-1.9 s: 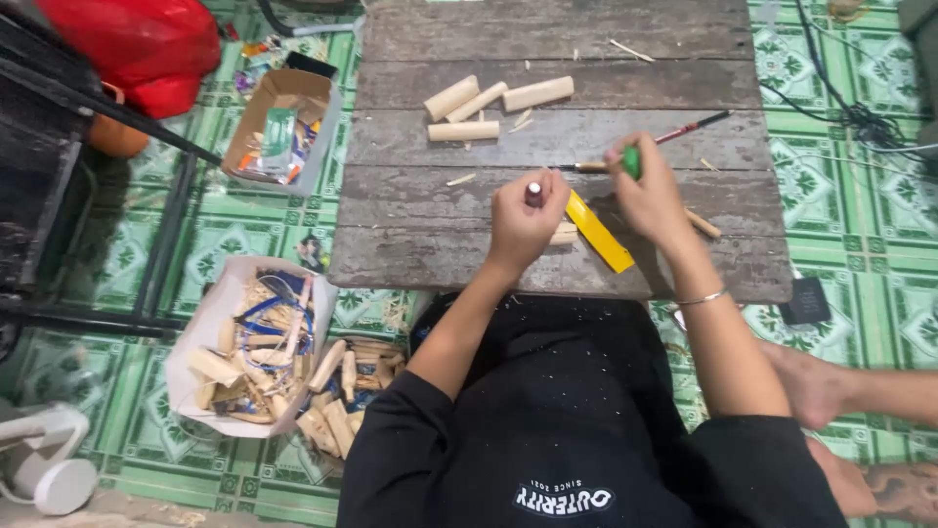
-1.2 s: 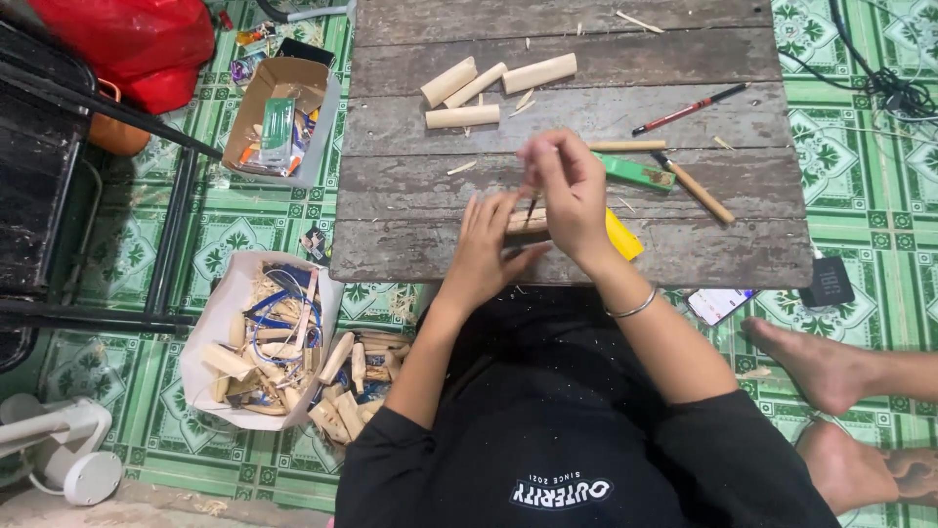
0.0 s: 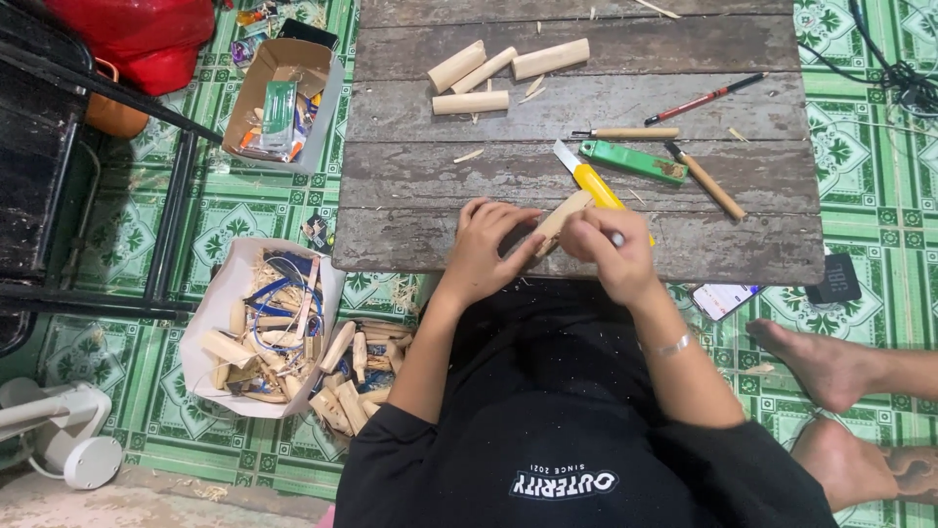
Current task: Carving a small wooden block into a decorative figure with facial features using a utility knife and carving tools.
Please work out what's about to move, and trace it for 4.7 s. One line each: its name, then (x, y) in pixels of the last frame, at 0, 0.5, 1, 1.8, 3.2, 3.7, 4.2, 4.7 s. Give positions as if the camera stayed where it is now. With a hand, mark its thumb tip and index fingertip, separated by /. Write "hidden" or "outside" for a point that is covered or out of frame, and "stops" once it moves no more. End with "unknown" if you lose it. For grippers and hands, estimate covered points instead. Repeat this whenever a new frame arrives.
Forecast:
red screwdriver with clear handle: (601, 236) (614, 298) (623, 288) (584, 327) (561, 289) (547, 285) (548, 278) (539, 282)
plain rounded wooden block: (558, 221) (581, 244) (603, 236) (559, 289) (533, 238) (523, 218) (522, 218) (504, 214)
left hand: (543, 241)/(542, 214) (469, 209)/(481, 252) (471, 209)/(481, 248) (473, 208)/(482, 247) (541, 250)/(542, 219) (531, 234)/(532, 209) (486, 214)/(495, 208) (475, 211)/(487, 205)
right hand: (566, 219)/(595, 262) (626, 323)/(621, 298) (614, 297)/(599, 293) (580, 324)/(570, 336) (556, 310)/(563, 298) (543, 331)/(540, 345) (553, 311)/(539, 337) (543, 315)/(547, 330)

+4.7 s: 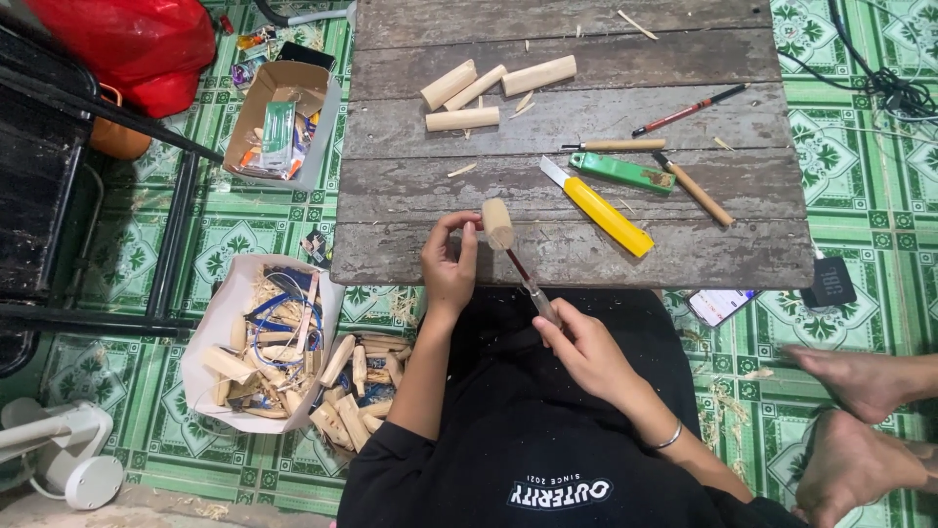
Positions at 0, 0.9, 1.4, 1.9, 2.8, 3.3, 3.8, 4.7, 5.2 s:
red screwdriver with clear handle: (533, 290) (519, 292) (524, 292) (523, 292) (565, 273) (564, 282) (549, 288) (562, 296) (555, 275)
plain rounded wooden block: (497, 224) (497, 228) (496, 230) (488, 234) (533, 223) (540, 231) (530, 240) (502, 218) (510, 224)
left hand: (468, 222)/(480, 216) (504, 450)/(498, 425) unknown
right hand: (538, 322)/(542, 338) (525, 322)/(535, 343) (533, 323)/(541, 346) (544, 324)/(548, 344) (554, 280)/(553, 258) (560, 288)/(540, 280) (552, 295)/(530, 288) (569, 307)/(543, 305) (559, 286)/(541, 264)

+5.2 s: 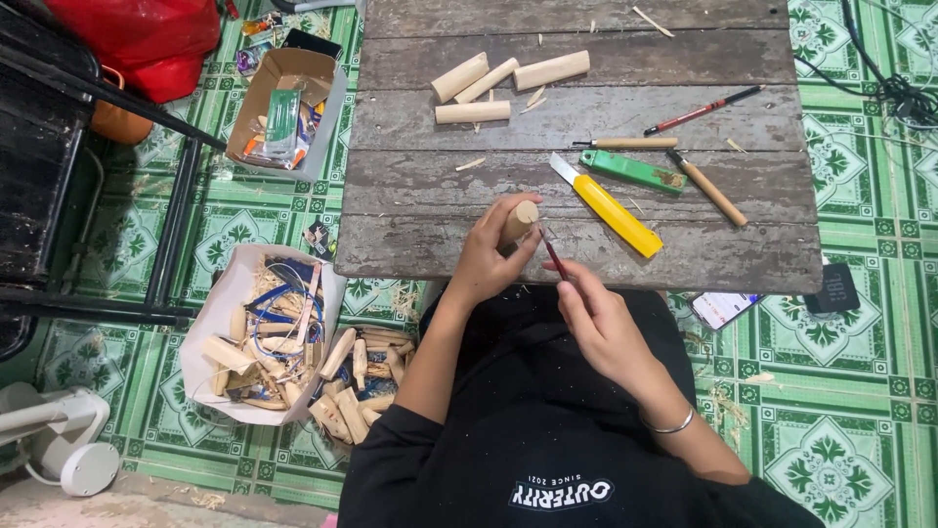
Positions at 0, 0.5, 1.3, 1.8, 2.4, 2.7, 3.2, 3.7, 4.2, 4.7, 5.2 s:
red screwdriver with clear handle: (563, 274) (560, 274) (562, 278) (564, 280) (572, 274) (568, 267) (552, 272) (544, 268) stops
plain rounded wooden block: (519, 221) (521, 227) (518, 236) (521, 237) (523, 242) (517, 234) (518, 235) (511, 235) stops
left hand: (537, 233)/(540, 202) (541, 250)/(542, 209) (545, 257)/(541, 225) (546, 261)/(539, 232) (555, 264)/(535, 241) (552, 256)/(533, 236) (548, 259)/(533, 234) (541, 255)/(528, 234) stops
right hand: (567, 285)/(549, 263) (566, 285)/(543, 262) (568, 289)/(549, 269) (565, 289)/(551, 266) (580, 288)/(577, 281) (573, 280)/(564, 269) (552, 285)/(545, 282) (544, 280)/(539, 281) stops

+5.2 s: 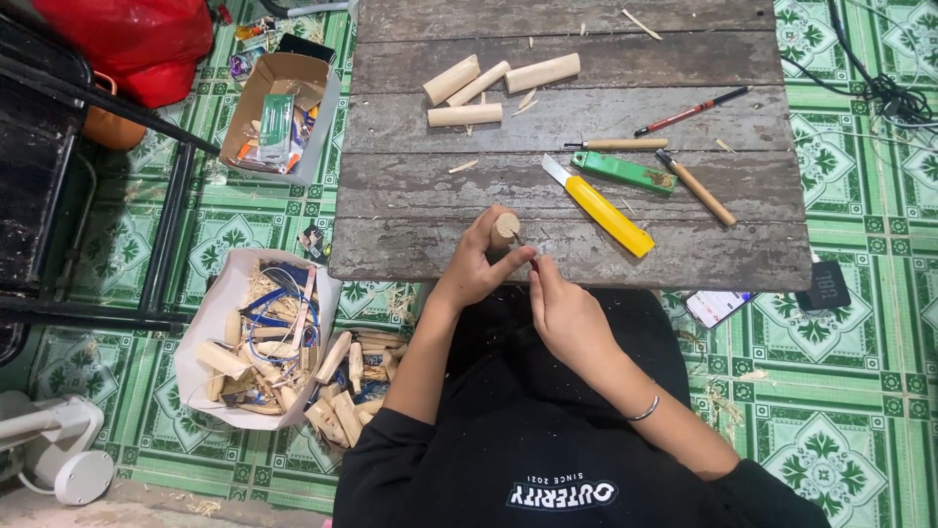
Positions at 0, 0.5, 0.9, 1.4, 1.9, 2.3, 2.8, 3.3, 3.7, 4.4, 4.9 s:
red screwdriver with clear handle: (533, 265) (537, 269) (531, 270) (552, 279) (576, 218) (570, 207) stops
plain rounded wooden block: (503, 232) (505, 232) (509, 230) (487, 227) (511, 214) (527, 211) (481, 199) (480, 202) (456, 183) (575, 205) (532, 214)
yellow utility knife: (602, 211) (602, 211) (602, 211) (602, 211) (602, 211) (602, 211) (603, 203) (613, 204) (622, 211) (665, 220) (639, 225)
left hand: (534, 250)/(518, 228) (539, 256)/(519, 232) (537, 254)/(520, 229) (492, 228)/(503, 223) (528, 228)/(503, 179) (533, 230)/(534, 192) (497, 212)/(472, 180) (490, 214)/(470, 177) (478, 203)/(438, 168) (548, 226)/(555, 189) (514, 236)/(507, 199)
right hand: (530, 278)/(534, 280) (537, 278)/(522, 274) (530, 271)/(527, 301) (565, 271)/(546, 281) (565, 233)/(562, 202) (559, 238)/(552, 200) (599, 217)/(620, 199) (618, 219)/(632, 203) (606, 225)/(633, 213) (653, 231)/(665, 229) (621, 222)/(631, 218)

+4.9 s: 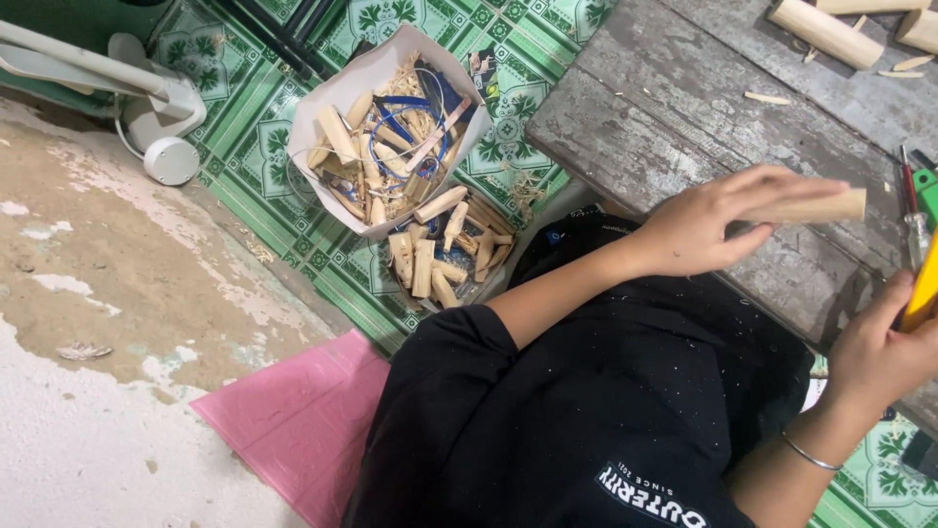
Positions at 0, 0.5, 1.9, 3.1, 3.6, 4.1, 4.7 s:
plain rounded wooden block: (803, 207) (767, 193) (451, 295) (451, 295) (451, 295) (451, 295) hidden
yellow utility knife: (925, 289) (908, 279) (895, 279) hidden (879, 256) (891, 251) (790, 224)
wooden block with carved face: (337, 133) (337, 133) (326, 173) (362, 129) (371, 185) (414, 166) (692, 225)
left hand: (765, 221)/(830, 179) (749, 222)/(781, 165) (347, 189)/(340, 175) (351, 157)/(352, 150) (356, 149)/(366, 155) (397, 138)/(417, 105) (657, 176)/(703, 167)
right hand: (909, 274)/(921, 275) (893, 268)/(896, 277) (881, 264)/(870, 292) unknown

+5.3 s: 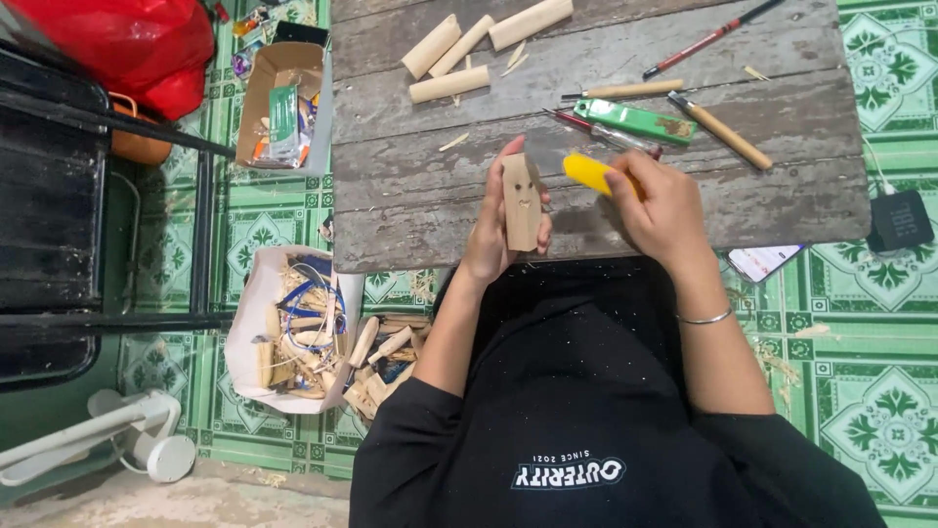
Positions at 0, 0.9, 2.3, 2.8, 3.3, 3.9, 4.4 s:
yellow utility knife: (594, 175) (626, 206) (621, 200) (624, 208) (634, 198) (628, 195) (630, 189)
wooden block with carved face: (520, 202) (577, 175) (580, 169) (572, 170) (461, 33) (419, 18) (414, 19)
left hand: (490, 177)/(520, 140) (614, 217)/(585, 118) (620, 216)/(597, 116) (612, 218)/(581, 115) (463, 33)/outside (452, 49)/outside (439, 43)/(405, 4)
right hand: (606, 175)/(610, 181) (639, 185)/(660, 213) (631, 187)/(656, 214) (640, 187)/(660, 220) (656, 174)/(664, 213) (651, 174)/(661, 215) (649, 171)/(658, 198)

